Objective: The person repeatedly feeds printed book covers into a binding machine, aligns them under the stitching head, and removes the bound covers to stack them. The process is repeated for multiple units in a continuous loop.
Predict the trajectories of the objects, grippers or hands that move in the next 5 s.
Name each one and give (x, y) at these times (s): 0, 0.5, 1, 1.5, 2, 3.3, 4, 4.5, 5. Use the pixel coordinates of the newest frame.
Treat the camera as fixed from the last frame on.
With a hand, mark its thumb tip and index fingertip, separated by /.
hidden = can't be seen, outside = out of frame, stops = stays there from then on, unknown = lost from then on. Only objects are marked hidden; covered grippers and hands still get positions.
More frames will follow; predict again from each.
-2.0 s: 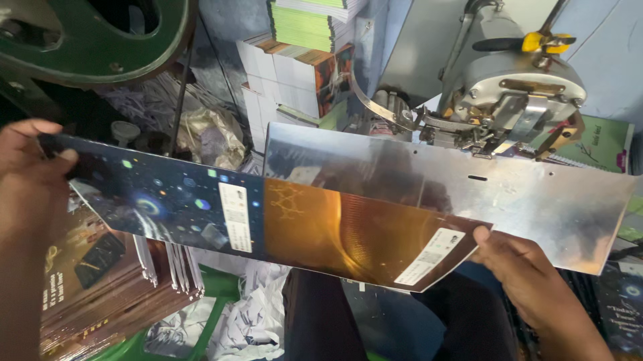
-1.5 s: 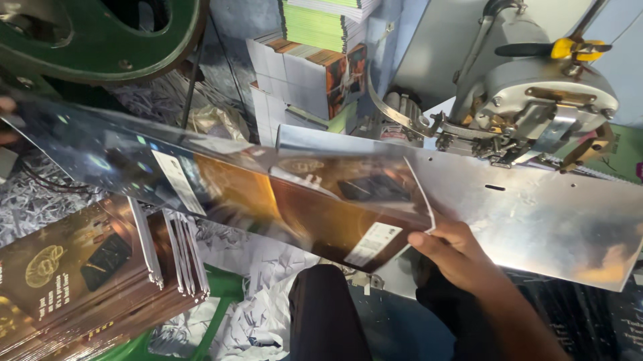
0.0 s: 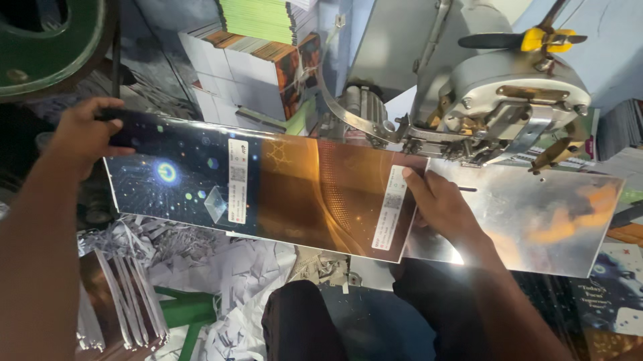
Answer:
long blue and brown glossy booklet: (261, 187) (313, 199) (334, 201) (343, 201) (350, 203) (403, 209) (413, 211) (439, 213) (451, 215)
left hand: (120, 123)/(122, 107) (181, 143)/(185, 128) (201, 145)/(208, 128) (211, 144)/(216, 126) (217, 144)/(222, 128) (280, 156)/(267, 130) (289, 160)/(276, 134) (318, 162)/(304, 134) (327, 163)/(314, 134)
right hand: (408, 176)/(411, 192) (457, 182)/(468, 206) (477, 188)/(505, 169) (491, 195)/(510, 163) (500, 196)/(520, 162) (558, 200)/(575, 169) (568, 200)/(586, 169) (597, 200)/(617, 169) (608, 204)/(629, 173)

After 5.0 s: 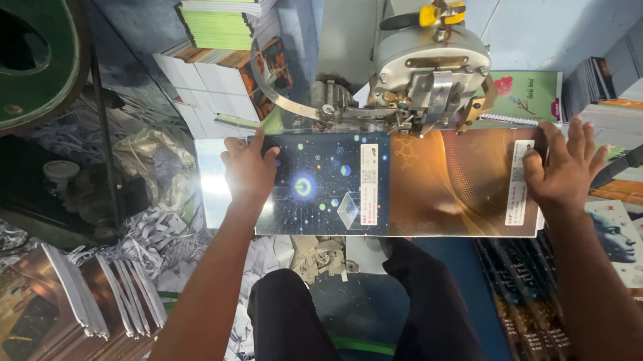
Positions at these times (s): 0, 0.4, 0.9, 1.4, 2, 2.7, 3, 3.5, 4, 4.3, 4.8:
long blue and brown glossy booklet: (391, 185) (395, 185) (424, 184) (440, 184) (448, 184) (481, 185) (482, 184) (502, 186) (521, 183) (533, 182) (541, 181)
left hand: (277, 153)/(261, 129) (273, 165)/(263, 145) (298, 167)/(294, 148) (311, 166)/(309, 146) (320, 167)/(320, 148) (353, 167)/(352, 147) (356, 166)/(355, 147) (369, 167)/(368, 147) (385, 176)/(378, 148) (395, 176)/(389, 147) (402, 177)/(397, 148)
right hand: (529, 155)/(545, 125) (520, 145)/(553, 122) (437, 155)/(454, 130) (453, 153)/(470, 127) (439, 148)/(453, 128) (455, 153)/(461, 132) (459, 153)/(464, 133) (426, 160)/(434, 130) (444, 157)/(455, 129) (454, 156)/(466, 131) (462, 155)/(473, 126)

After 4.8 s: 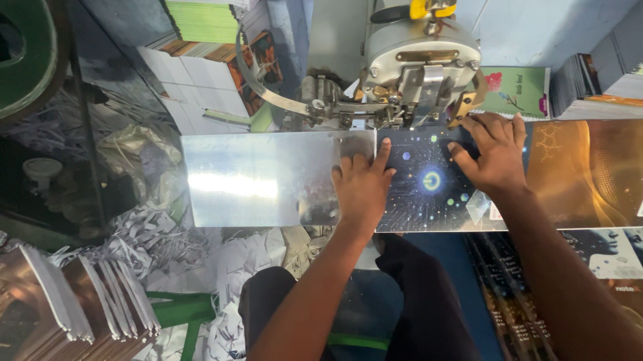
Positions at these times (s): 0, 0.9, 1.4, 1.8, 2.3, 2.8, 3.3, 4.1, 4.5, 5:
long blue and brown glossy booklet: (529, 176) (536, 173) (541, 171) (583, 178) outside outside outside (616, 279) stops
right hand: (452, 151)/(463, 121) (493, 161)/(474, 116) (544, 165)/(516, 121) (582, 162)/(577, 129) outside outside outside outside (597, 175)/(629, 137) (484, 175)/(491, 134)

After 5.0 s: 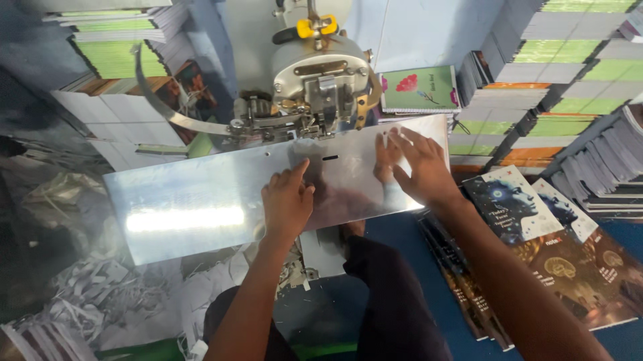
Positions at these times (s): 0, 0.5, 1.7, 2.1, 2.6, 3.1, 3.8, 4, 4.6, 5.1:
left hand: (310, 190)/(306, 162) (277, 203)/(274, 178) (78, 322)/(51, 297) outside outside outside outside outside outside (40, 323)/(23, 318)
right hand: (395, 170)/(393, 133) (323, 186)/(314, 156) (271, 207)/(265, 171) (269, 209)/(263, 172) (270, 209)/(263, 172) (270, 209)/(265, 172) (202, 263)/(204, 244) (145, 317)/(146, 299) (108, 339)/(100, 324) (123, 328)/(124, 305)

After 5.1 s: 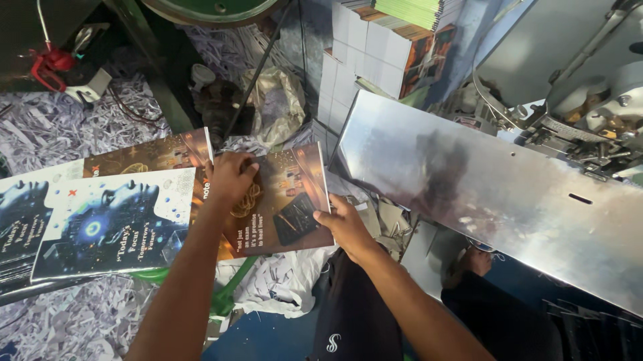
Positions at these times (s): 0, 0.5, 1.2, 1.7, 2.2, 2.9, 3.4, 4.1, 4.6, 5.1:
long blue and brown glossy booklet: (191, 216) (196, 214) (198, 214) (268, 202) (380, 190) (399, 145) (387, 111) (375, 68) (391, 21) (429, 62)
left hand: (256, 167)/(248, 155) (247, 165)/(240, 159) (257, 166)/(250, 156) (181, 122)/(133, 86) (129, 122)/(146, 132) (108, 78)/(100, 58) (101, 51)/(94, 26) (113, 14)/(118, 11) outside (241, 16)/(248, 6)
right hand: (316, 215)/(317, 197) (315, 218)/(314, 202) (315, 220)/(309, 219) (394, 233)/(383, 235) (445, 245)/(439, 234) (501, 196)/(472, 180) (506, 193)/(483, 205) (468, 207)/(455, 206) (483, 158)/(467, 151) (502, 156)/(496, 157)

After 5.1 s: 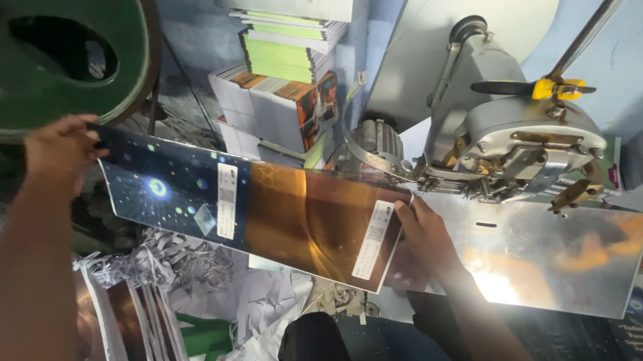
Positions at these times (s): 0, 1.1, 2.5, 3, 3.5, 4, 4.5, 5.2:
long blue and brown glossy booklet: (249, 208) (342, 228) (371, 238) (394, 240) (414, 244) (424, 244) (448, 246) (469, 249)
left hand: (91, 137)/(96, 125) (208, 171)/(211, 157) (235, 178)/(237, 162) (251, 180)/(255, 164) (263, 183)/(271, 167) (271, 180)/(280, 164) (294, 182)/(302, 167) (314, 187)/(311, 166)
right hand: (400, 206)/(398, 204) (500, 211)/(529, 208) (529, 228)/(540, 199) (553, 230)/(565, 202) (577, 233)/(587, 203) (589, 233)/(598, 204) (616, 234)/(623, 205) (641, 234)/outside

